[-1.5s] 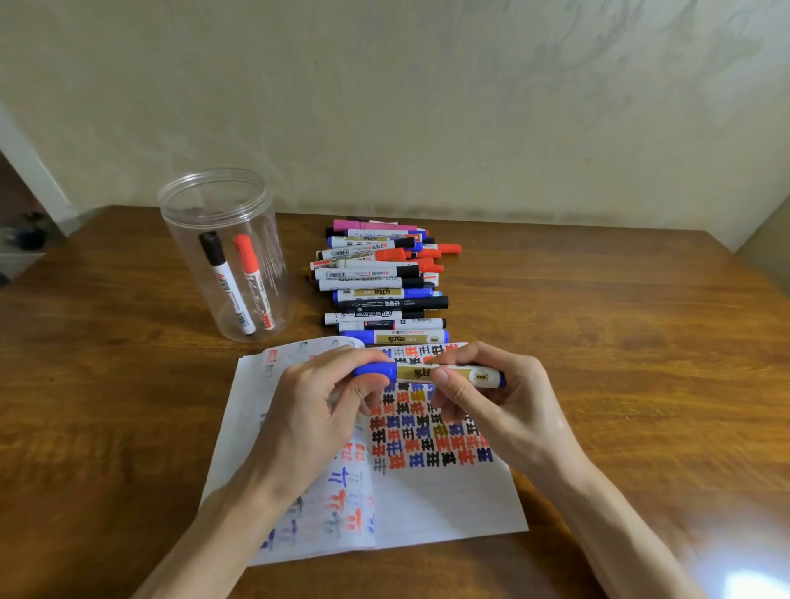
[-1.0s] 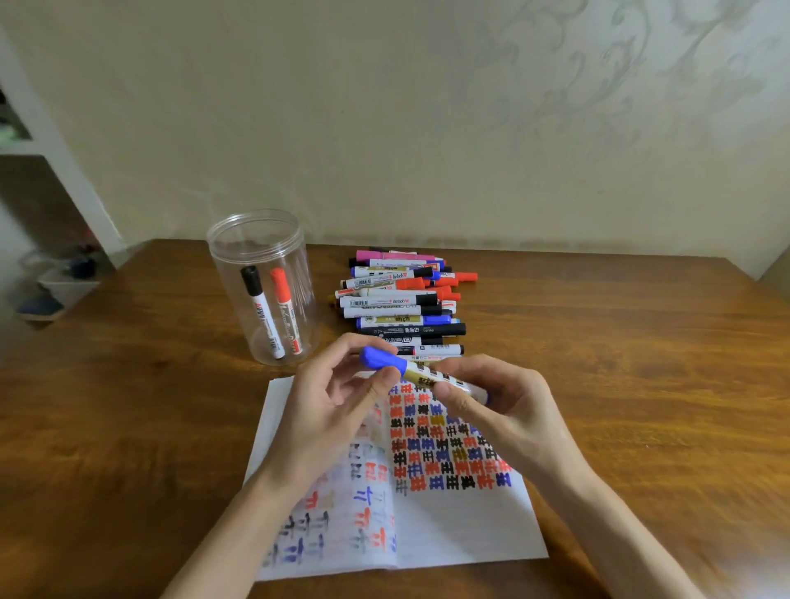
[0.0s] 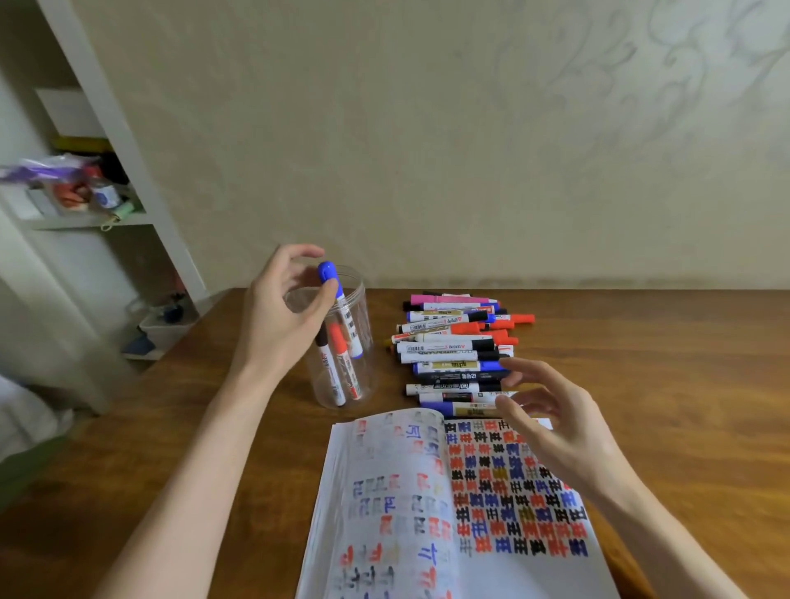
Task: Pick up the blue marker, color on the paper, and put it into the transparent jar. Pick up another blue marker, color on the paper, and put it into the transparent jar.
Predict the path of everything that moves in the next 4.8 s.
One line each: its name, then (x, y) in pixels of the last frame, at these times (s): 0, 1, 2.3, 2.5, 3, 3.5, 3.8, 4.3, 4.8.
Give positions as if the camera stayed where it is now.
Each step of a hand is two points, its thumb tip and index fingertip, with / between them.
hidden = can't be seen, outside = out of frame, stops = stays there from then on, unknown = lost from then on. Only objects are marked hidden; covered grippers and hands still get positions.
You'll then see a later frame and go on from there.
blue-capped white marker: (342, 309) (341, 357) stops
blue-capped white marker: (469, 409) (477, 410) (517, 411) (520, 408) (520, 406) (516, 417) (519, 414) (507, 414) (510, 408)
left hand: (334, 283)/(324, 256) (431, 387)/(437, 367) (480, 440)/(479, 412) (480, 430)/(489, 420) (483, 431)/(489, 405) (479, 432)/(488, 449) (484, 432)/(497, 453) (477, 430)/(476, 452) (487, 434)/(486, 446)
right hand: (501, 400)/(501, 364) (509, 411)/(515, 397) (501, 403)/(497, 432) (502, 404)/(501, 428) (505, 400)/(498, 417) (496, 415)/(494, 428) (502, 411)/(496, 427) (499, 403)/(498, 440) (504, 399)/(485, 423)

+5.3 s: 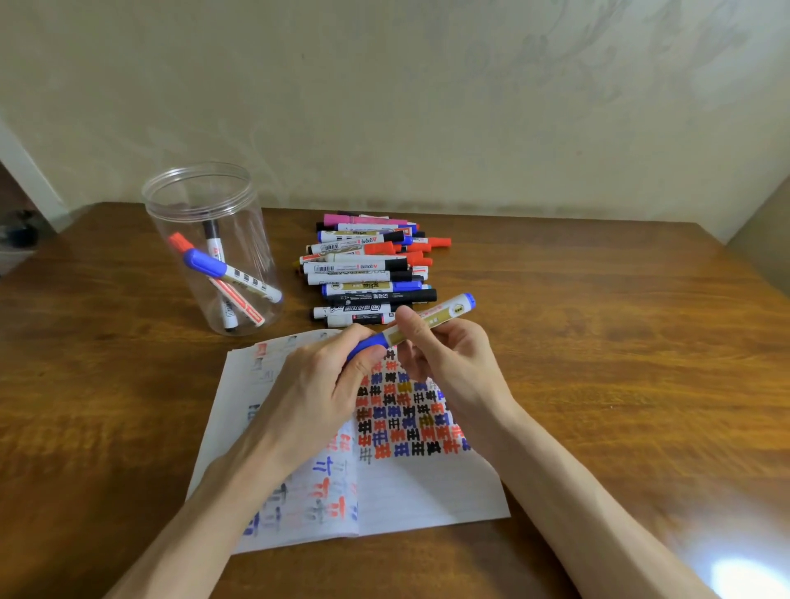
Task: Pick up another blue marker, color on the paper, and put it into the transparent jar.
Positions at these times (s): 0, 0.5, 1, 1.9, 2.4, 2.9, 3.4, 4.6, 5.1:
blue-capped white marker: (411, 327) (415, 323) (485, 297) (539, 402) (537, 403) (534, 404) (535, 404) (535, 405) (544, 399)
left hand: (381, 349)/(383, 355) (385, 341)/(396, 355) (316, 316)/(330, 340) (385, 377)/(388, 375) (386, 379)/(389, 377) (384, 376)/(387, 376) (384, 377)/(387, 375) (384, 381)/(387, 375) (387, 390)/(389, 353)
right hand: (402, 310)/(394, 354) (403, 310)/(394, 349) (468, 285)/(454, 316) (503, 405)/(507, 419) (501, 406)/(504, 421) (498, 409)/(500, 420) (500, 408)/(501, 419) (501, 405)/(504, 426) (507, 400)/(509, 418)

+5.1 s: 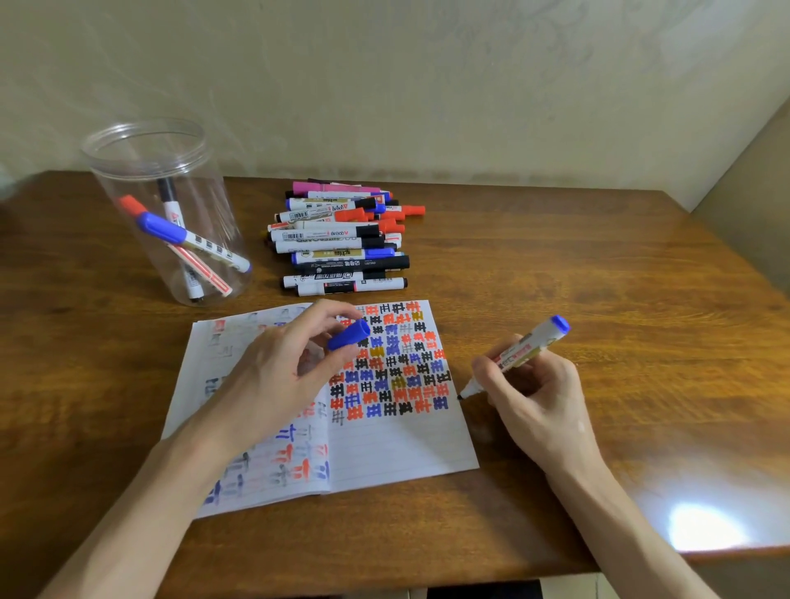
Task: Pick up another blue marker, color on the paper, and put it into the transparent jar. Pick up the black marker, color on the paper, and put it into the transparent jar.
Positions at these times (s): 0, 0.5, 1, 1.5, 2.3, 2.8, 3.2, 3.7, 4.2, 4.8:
blue-capped white marker: (513, 357) (448, 302) (394, 304) (383, 313) (351, 284) (70, 31) (184, 192) (201, 239) stops
black marker with white cap: (353, 287) (353, 287) (353, 287) (353, 287) (353, 287) (353, 287) (353, 287) (353, 287) (359, 300) (385, 263)
left hand: (358, 352)/(361, 316) (356, 347)/(358, 321) (334, 329)/(344, 306) (327, 320)/(340, 301) (308, 272)/(305, 262) outside (164, 139)/(156, 132) (133, 133)/(117, 109) (321, 280)/(325, 255) (345, 299)/(351, 269)
right hand: (477, 359)/(479, 376) (408, 306)/(414, 303) (387, 291)/(370, 302) (388, 318)/(387, 307) (363, 291)/(360, 254) (360, 256)/(353, 232) (363, 277)/(352, 249) (381, 279)/(377, 257) (381, 294)/(383, 283) (396, 251)/(385, 264)

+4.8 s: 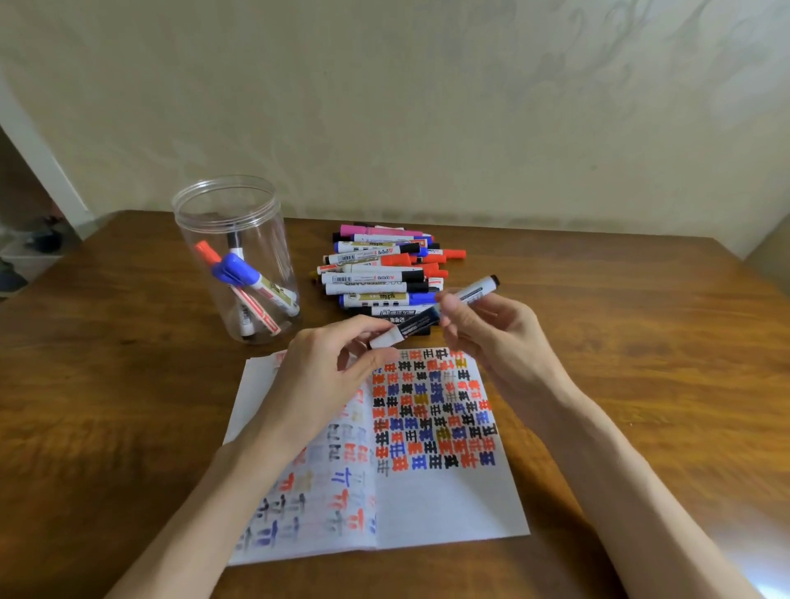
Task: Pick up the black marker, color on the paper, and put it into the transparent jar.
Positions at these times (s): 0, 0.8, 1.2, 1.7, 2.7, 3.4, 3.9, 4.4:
black marker with white cap: (434, 314) (563, 338) (549, 397) (573, 418) stops
left hand: (398, 351)/(400, 318) (400, 359)/(403, 379) (410, 379)/(415, 373) (412, 398)/(417, 384) stops
right hand: (448, 304)/(435, 314) (545, 329)/(536, 355) (513, 392)/(513, 403) (533, 418)/(535, 430) stops

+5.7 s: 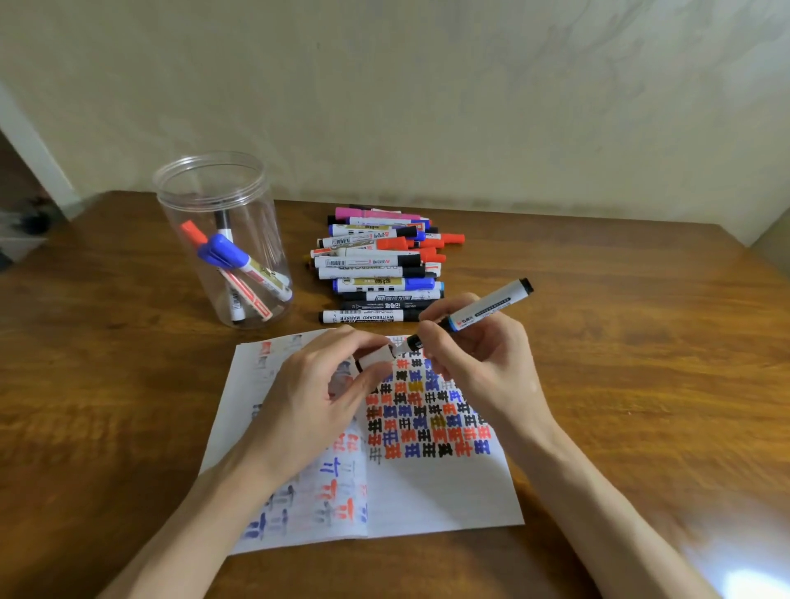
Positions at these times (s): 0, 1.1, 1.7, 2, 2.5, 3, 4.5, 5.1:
black marker with white cap: (459, 319) (422, 342) (409, 342) (342, 218) (167, 98) (213, 205) (243, 229) (243, 229)
white marker with black cap: (370, 316) (370, 316) (370, 316) (370, 316) (370, 316) (370, 316) (404, 336) (445, 328)
left hand: (390, 369)/(392, 338) (370, 357)/(374, 339) (364, 346)/(363, 339) (275, 208)/(282, 204) (97, 42)/outside (196, 152)/(179, 128) (414, 335)/(399, 333) (407, 354)/(412, 353)
right hand: (422, 329)/(423, 332) (440, 355)/(435, 340) (424, 353)/(417, 337) (403, 369)/(439, 254) (393, 366)/(423, 259) (388, 364)/(407, 270) (432, 331)/(435, 297) (423, 327)/(420, 355)

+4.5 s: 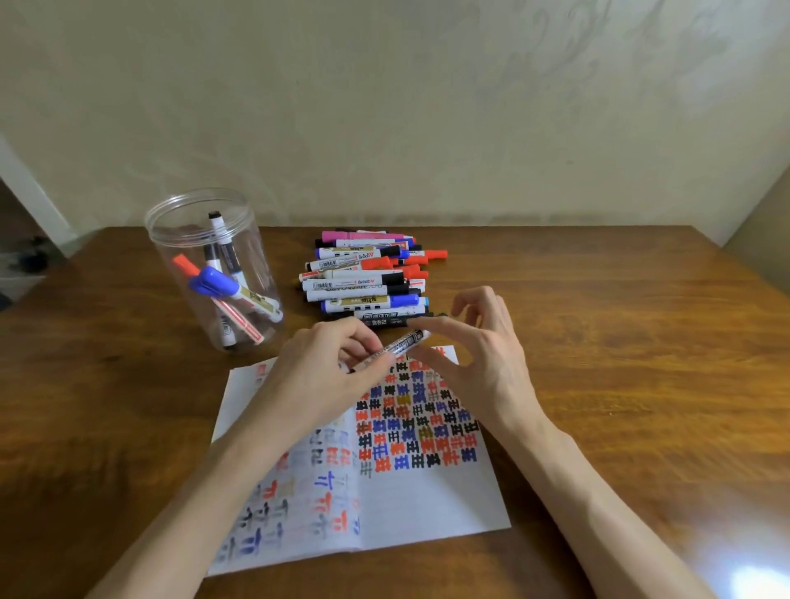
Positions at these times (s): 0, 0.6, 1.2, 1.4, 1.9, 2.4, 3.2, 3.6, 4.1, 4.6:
white marker with black cap: (389, 352) (426, 342) (435, 349) (435, 342) (430, 342) (433, 347) (433, 348) (423, 338) (395, 361) (400, 371)
left hand: (397, 351)/(383, 349) (391, 369)/(397, 368) (388, 375)/(399, 386) (393, 366)/(407, 371) (393, 362)/(403, 371) (395, 377)/(407, 388) (399, 372)/(403, 391) (391, 369)/(397, 392) (389, 360)/(378, 315) (397, 371)/(395, 377)
right hand: (415, 345)/(417, 313) (404, 343)/(403, 370) (407, 356)/(402, 369) (412, 342)/(406, 361) (418, 329)/(413, 373) (416, 340)/(411, 363) (420, 337)/(417, 375) (409, 350)/(399, 355) (402, 354)/(399, 388) (425, 340)/(445, 386)

